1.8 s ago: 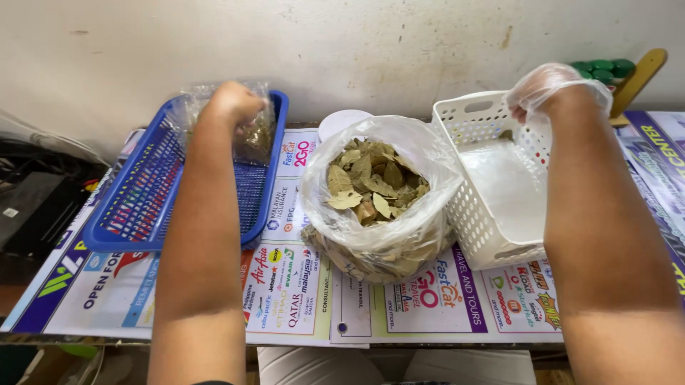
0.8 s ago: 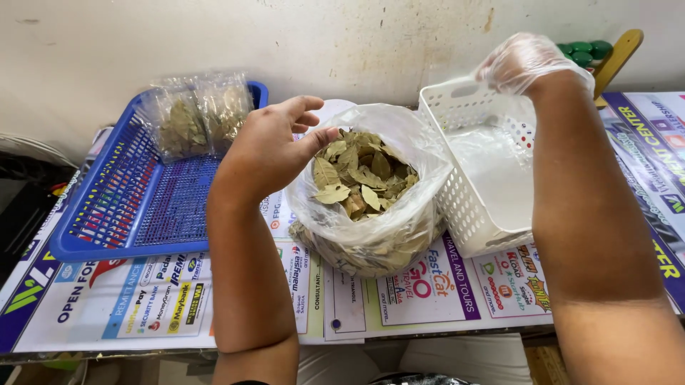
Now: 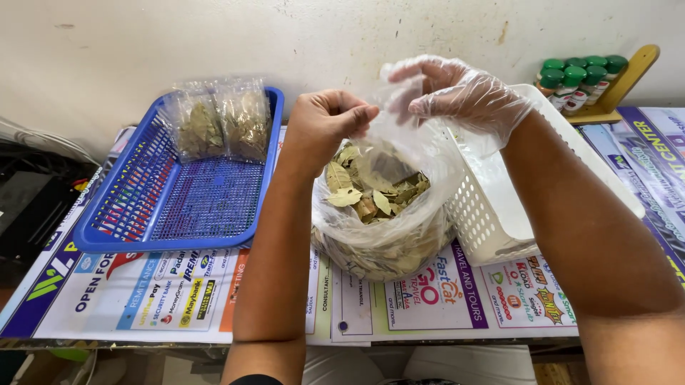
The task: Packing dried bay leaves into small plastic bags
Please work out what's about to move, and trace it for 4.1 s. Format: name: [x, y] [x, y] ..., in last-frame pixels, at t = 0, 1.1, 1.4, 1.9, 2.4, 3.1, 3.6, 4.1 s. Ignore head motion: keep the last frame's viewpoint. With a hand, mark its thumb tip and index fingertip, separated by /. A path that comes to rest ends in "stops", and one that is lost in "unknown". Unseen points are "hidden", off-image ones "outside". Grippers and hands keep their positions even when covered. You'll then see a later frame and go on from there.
small clear plastic bag: [391, 139] [401, 190] [350, 141] [364, 121] [334, 111] [300, 104] [303, 106] [305, 108]
left hand: [377, 112]/[369, 119] [387, 107]/[380, 130] [350, 80]/[364, 96] [380, 174]/[375, 65] [341, 159]/[326, 74] [321, 158]/[293, 71] [321, 161]/[299, 74] [322, 164]/[301, 76]
right hand: [413, 112]/[390, 82] [406, 165]/[403, 184] [411, 103]/[355, 108] [427, 98]/[379, 123] [401, 94]/[393, 100] [397, 240]/[344, 194] [390, 197]/[360, 180] [396, 169]/[372, 135]

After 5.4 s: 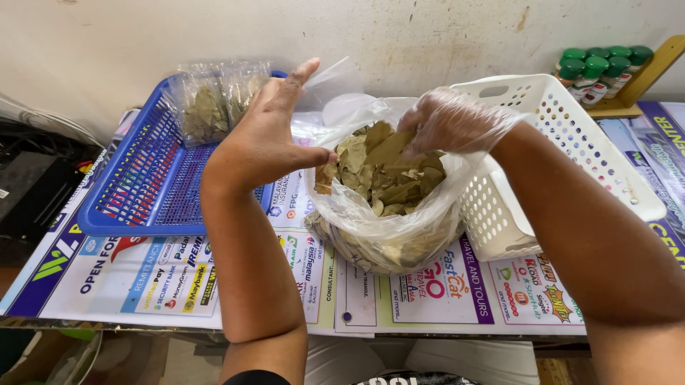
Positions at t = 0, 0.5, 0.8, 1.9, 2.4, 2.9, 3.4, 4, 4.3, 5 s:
small clear plastic bag: [326, 102] [324, 108] [349, 118] [365, 112] [308, 93] [325, 93] [355, 105] [378, 135] [378, 114] [373, 55]
bunch of dried bay leaves: [394, 148] [411, 86] [403, 102] [372, 115] [319, 106] [327, 105] [350, 114] hidden hidden hidden
small pinch of dried bay leaves: hidden hidden hidden hidden hidden [406, 169] [423, 70] [385, 139] hidden hidden
left hand: [331, 159]/[316, 61] [317, 170]/[312, 63] [332, 176]/[344, 61] [345, 164]/[355, 56] [311, 171]/[305, 30] [334, 149]/[315, 28] [343, 159]/[348, 45] [353, 137]/[371, 86] [353, 110]/[359, 99] [334, 76]/[343, 67]
right hand: [405, 160]/[396, 148] [427, 105]/[410, 83] [407, 110]/[413, 108] [414, 82]/[403, 73] [404, 126]/[395, 120] [420, 158]/[411, 165] [441, 41]/[448, 33] [415, 74]/[412, 68] [409, 96]/[411, 89] [453, 54]/[429, 51]

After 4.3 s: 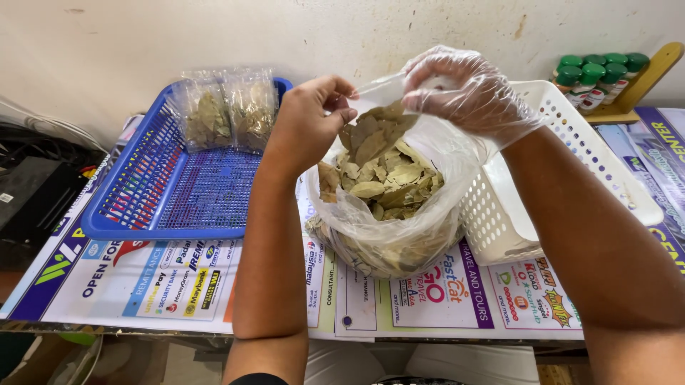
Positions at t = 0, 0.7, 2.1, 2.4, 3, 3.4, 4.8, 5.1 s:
small clear plastic bag: [377, 120] [371, 62] [383, 89] [385, 92] [390, 87] [392, 100] [314, 63] [306, 60]
few large dried bay leaves: hidden hidden hidden hidden hidden hidden [371, 164] [369, 150]
left hand: [352, 115]/[358, 104] [334, 82]/[343, 73] [361, 106]/[367, 102] [375, 101]/[376, 110] [367, 108]/[367, 85] [387, 115]/[396, 104] [300, 71]/[312, 73] [291, 71]/[309, 70]
right hand: [407, 102]/[409, 95] [448, 61]/[425, 58] [416, 80]/[417, 79] [402, 105]/[399, 73] [421, 66]/[425, 64] [408, 86]/[410, 70] [369, 168]/[357, 155] [385, 142]/[373, 128]

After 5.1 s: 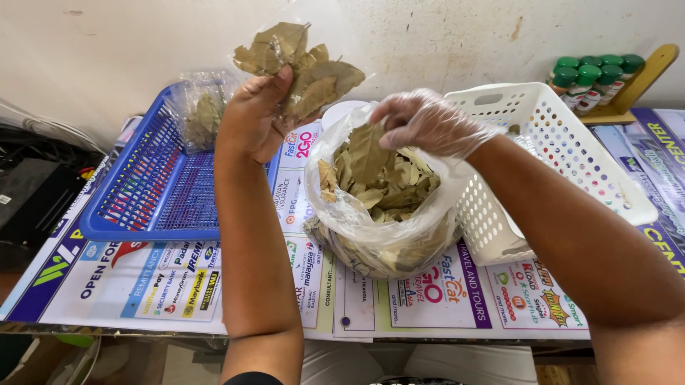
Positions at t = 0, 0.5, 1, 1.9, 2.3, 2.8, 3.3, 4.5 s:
small clear plastic bag: [303, 62] [305, 67] [329, 83] [358, 90] [367, 90] [354, 83] [386, 81] [242, 124]
few large dried bay leaves: [367, 152] [424, 59] [425, 82] [400, 94] [379, 101] hidden hidden hidden
left hand: [288, 73]/[306, 72] [290, 80]/[307, 83] [306, 95]/[324, 99] [345, 101]/[355, 108] [359, 95]/[374, 88] [347, 99]/[357, 83] [343, 90]/[332, 52] [222, 122]/[218, 128]
right hand: [383, 143]/[371, 130] [450, 62]/[444, 41] [452, 77]/[436, 48] [418, 91]/[414, 73] [405, 101]/[400, 87] [429, 54]/[420, 72] [426, 62]/[424, 68] [398, 93]/[390, 90]

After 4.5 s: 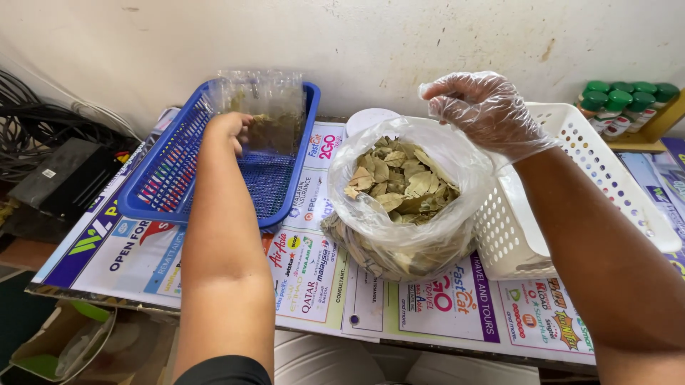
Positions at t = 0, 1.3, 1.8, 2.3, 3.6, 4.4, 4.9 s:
small clear plastic bag: [272, 122] [281, 120] [311, 103] stops
small clear plastic bag: hidden hidden hidden [525, 204] [431, 145] [432, 163] [425, 171]
left hand: [253, 119]/[249, 125] [285, 121]/[263, 123] [414, 108]/[398, 83] [411, 158]/[412, 109] [411, 111]/[414, 98] [427, 108]/[411, 123] [429, 109]/[422, 122]
right hand: [431, 102]/[424, 98] [484, 89]/[478, 93] [516, 166]/[519, 160] [507, 180]/[502, 177] [451, 100]/[442, 79] [463, 109]/[452, 108] [482, 119]/[460, 139]

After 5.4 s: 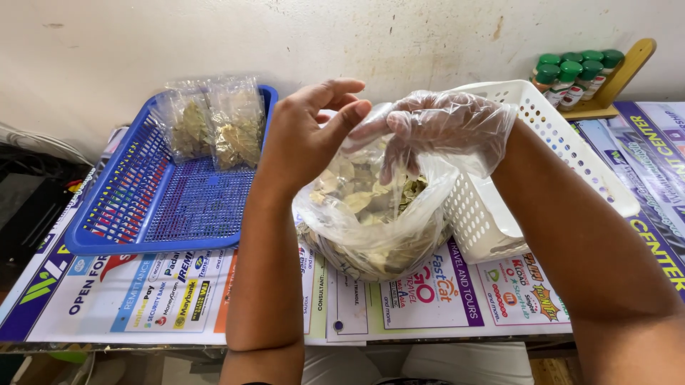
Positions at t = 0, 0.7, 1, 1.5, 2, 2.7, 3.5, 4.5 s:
small clear plastic bag: [359, 171] [359, 139] [309, 111] [295, 110] [296, 114] [344, 154] [355, 153] [315, 140]
bunch of dried bay leaves: hidden hidden hidden hidden [382, 159] [390, 148] [383, 144] [310, 146]
left hand: [373, 109]/[364, 89] [363, 178]/[362, 64] [329, 169]/[293, 54] [322, 168]/[285, 58] [309, 177]/[288, 68] [321, 201]/[350, 98] [343, 201]/[361, 102] [306, 182]/[299, 77]
right hand: [387, 117]/[347, 143] [387, 110]/[356, 120] [389, 97]/[381, 104] [392, 219]/[373, 206] [385, 152]/[381, 151] [392, 141]/[385, 140] [379, 123]/[381, 123] [394, 123]/[384, 122]

